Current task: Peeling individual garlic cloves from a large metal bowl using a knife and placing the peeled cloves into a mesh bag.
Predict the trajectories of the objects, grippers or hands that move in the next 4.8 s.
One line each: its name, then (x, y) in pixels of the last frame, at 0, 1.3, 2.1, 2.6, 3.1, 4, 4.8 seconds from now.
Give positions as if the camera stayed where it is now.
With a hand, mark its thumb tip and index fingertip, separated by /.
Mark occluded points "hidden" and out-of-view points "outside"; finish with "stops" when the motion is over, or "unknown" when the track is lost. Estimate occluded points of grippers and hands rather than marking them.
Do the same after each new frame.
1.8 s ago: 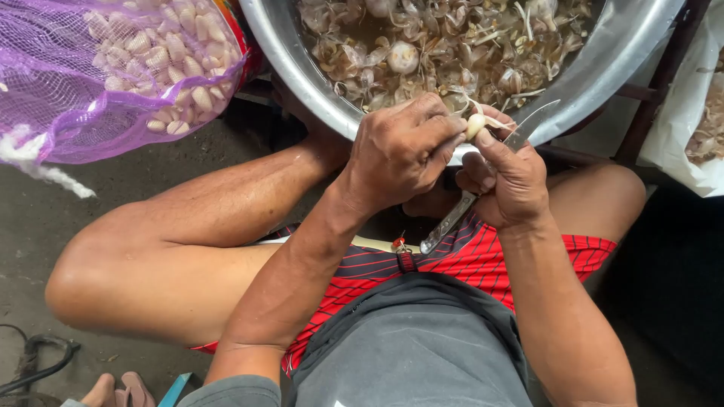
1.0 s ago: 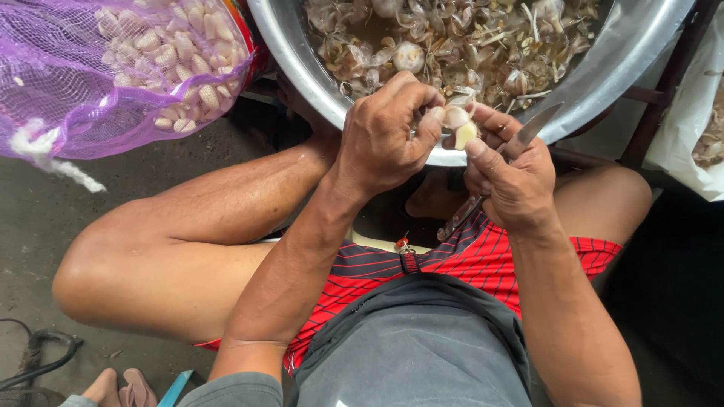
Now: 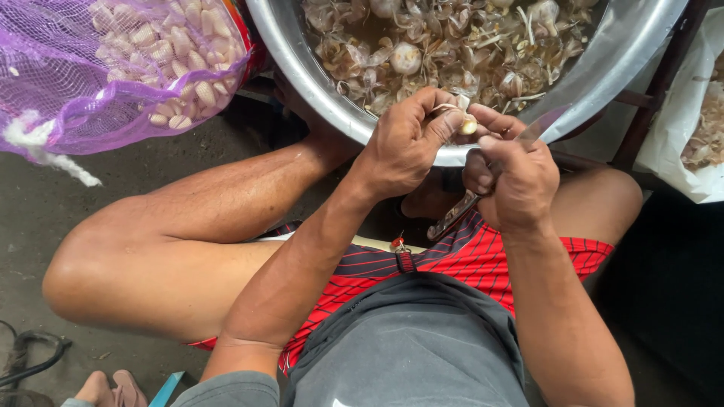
small kitchen knife: (500, 170) (523, 143) (524, 143) (507, 56) outside (512, 151) (503, 147)
garlic clove: (467, 125) (470, 106) (496, 83) outside hidden hidden hidden
garlic clove: hidden hidden hidden (417, 48) (413, 84) (478, 115) (464, 119)
left hand: (473, 115)/(469, 125) (459, 100)/(457, 100) (462, 91)/(462, 104) (421, 91)/(419, 67) (420, 96)/(423, 68) (472, 120)/(482, 100) (455, 101)/(451, 113)
right hand: (484, 133)/(477, 112) (478, 112)/(483, 95) (509, 93)/(518, 77) outside outside (475, 125)/(477, 113) (475, 114)/(472, 105)

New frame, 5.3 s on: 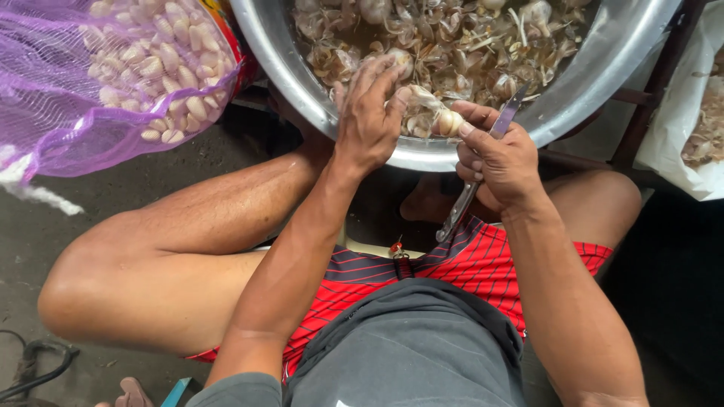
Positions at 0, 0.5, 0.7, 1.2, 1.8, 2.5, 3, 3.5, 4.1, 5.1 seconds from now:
small kitchen knife: (484, 161) (488, 160) (488, 161) (493, 160) (496, 158) (308, 84) (420, 35) (480, 162) stops
garlic clove: (449, 122) (456, 127) (456, 137) (453, 126) (459, 127) (183, 131) hidden hidden hidden hidden
garlic clove: hidden hidden hidden hidden hidden hidden (387, 82) (453, 123) (450, 128) (457, 122)
left hand: (405, 90)/(407, 77) (457, 142)/(450, 132) (457, 148)/(445, 141) (443, 124)/(449, 101) (433, 117)/(437, 121) (404, 97)/(402, 97) (394, 93)/(393, 73) (450, 137)/(452, 112) (447, 127)/(446, 127) (446, 133)/(443, 134)
right hand: (464, 131)/(460, 107) (460, 128)/(460, 118) (453, 138)/(457, 126) (466, 131)/(466, 114) (467, 131)/(467, 112) (203, 129)/(182, 93) outside (461, 118)/(459, 117) (455, 124)/(458, 118) (464, 134)/(464, 114)

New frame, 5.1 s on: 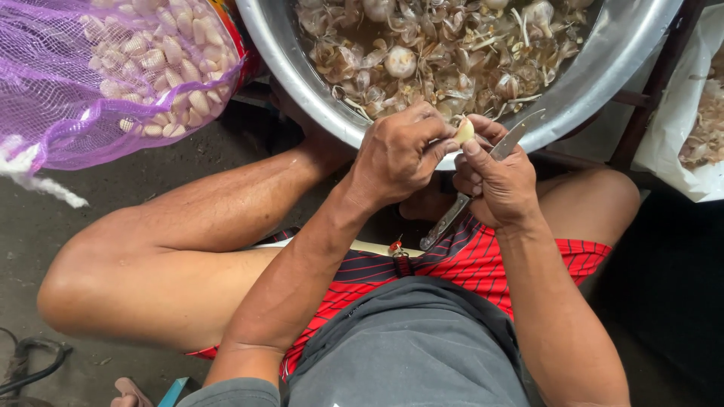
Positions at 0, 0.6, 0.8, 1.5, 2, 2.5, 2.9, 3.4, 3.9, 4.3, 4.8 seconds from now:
small kitchen knife: (483, 175) (485, 172) (493, 170) (491, 166) (518, 170) (487, 105) (457, 39) (511, 141) (520, 155) (509, 152) (462, 143)
garlic clove: (464, 131) (456, 132) (462, 128) (455, 128) (488, 121) outside hidden hidden hidden hidden hidden
whole garlic bulb: (400, 61) (400, 61) (400, 61) (400, 61) (400, 61) (400, 61) (400, 61) (412, 81) (515, 131) (516, 140) (458, 128)
left hand: (453, 143)/(449, 144) (446, 127)/(437, 132) (445, 116)/(442, 117) (451, 111)/(452, 123) (354, 71)/(362, 84) (364, 105)/(373, 103) (375, 83)/(382, 72) (410, 96)/(410, 64) (484, 135)/(504, 113) (523, 139)/(522, 113) (464, 114)/(462, 124)
right hand: (470, 142)/(471, 122) (459, 142)/(458, 118) (460, 141)/(464, 118) (457, 137)/(463, 113) (499, 126)/(500, 107) outside outside (489, 107)/(490, 107) (496, 140)/(497, 109) (493, 125)/(483, 116) (452, 130)/(442, 126)

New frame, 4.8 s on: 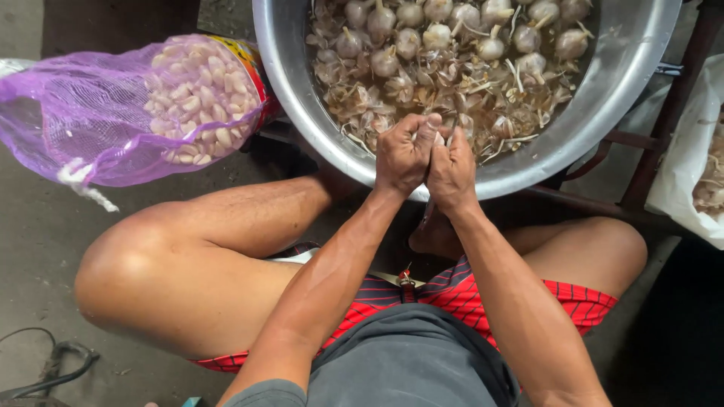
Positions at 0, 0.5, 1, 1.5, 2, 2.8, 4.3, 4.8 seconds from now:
small kitchen knife: (448, 153) (461, 161) (486, 166) (482, 166) (491, 169) (529, 201) (454, 225) (441, 192)
whole garlic bulb: (436, 133) (426, 143) (434, 144) (440, 157) (447, 172) (484, 186) hidden hidden
garlic clove: hidden hidden (460, 132) (460, 130) (470, 138) (504, 179) (427, 169) (418, 157)
left hand: (439, 121)/(441, 132) (424, 100)/(428, 120) (447, 143)/(445, 116) (462, 126)/(459, 133) (464, 132)/(468, 151) (491, 179)/(501, 164) (429, 168)/(439, 150) (418, 157)/(424, 144)
right hand: (437, 141)/(431, 140) (441, 140)/(439, 128) (471, 138)/(475, 128) (466, 138)/(462, 132) (471, 148)/(469, 139) (510, 176)/(498, 165) (423, 195)/(433, 177) (434, 187)/(433, 147)

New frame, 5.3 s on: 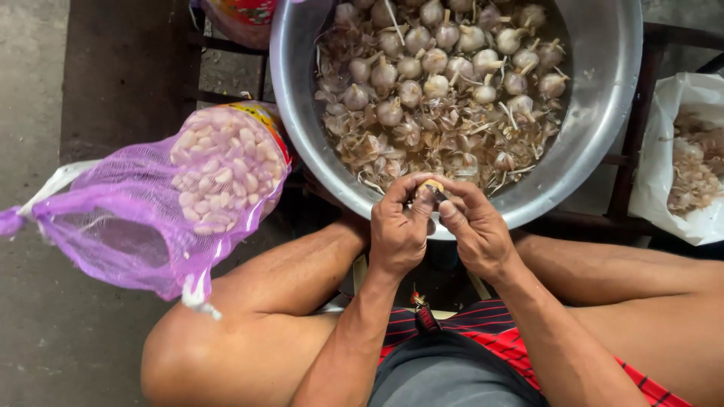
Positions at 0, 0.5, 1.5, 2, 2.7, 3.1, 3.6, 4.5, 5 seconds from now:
small kitchen knife: (450, 209) (476, 232) (463, 237) (471, 221) (471, 221) (471, 220) (467, 222) (485, 222) hidden
garlic clove: (431, 188) (444, 186) (439, 184) (449, 190) (444, 198) (444, 194) (440, 194) (458, 186) (201, 286)
left hand: (432, 189)/(435, 180) (447, 192)/(437, 171) (444, 188)/(439, 179) (449, 195)/(447, 191) (427, 177)/(424, 183) (441, 193)/(438, 195) (419, 181)/(415, 183) (400, 177)/(388, 158) (410, 159)/(404, 161)
right hand: (442, 206)/(433, 175) (464, 192)/(454, 188) (462, 190)/(455, 189) (449, 197)/(455, 195) (450, 199)/(446, 190) (448, 199)/(448, 188) (445, 194)/(444, 178) (469, 181)/(458, 170) (224, 279)/(212, 269)

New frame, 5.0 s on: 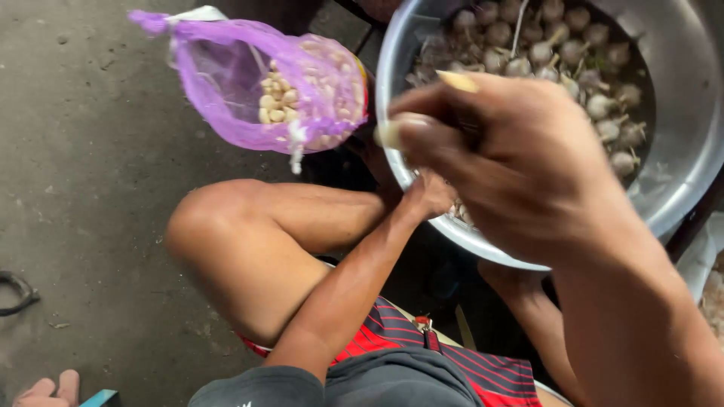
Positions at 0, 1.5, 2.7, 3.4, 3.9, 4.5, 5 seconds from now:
small kitchen knife: hidden hidden (485, 221) (499, 252) stops
garlic clove: hidden (480, 208) (475, 207) (475, 215) (484, 225) (481, 228) (490, 223)
left hand: (466, 185)/(457, 187) (488, 212)/(486, 200) (483, 215)/(479, 198) (473, 230)/(479, 209) (498, 232)/(495, 209) (481, 210)/(489, 209) (492, 215)/(488, 218)
right hand: (417, 134)/(401, 129) (487, 230)/(483, 210) (489, 223)/(478, 207) (502, 221)/(498, 230) (483, 230)/(481, 228) (491, 228)/(481, 216) (489, 226)/(488, 223)

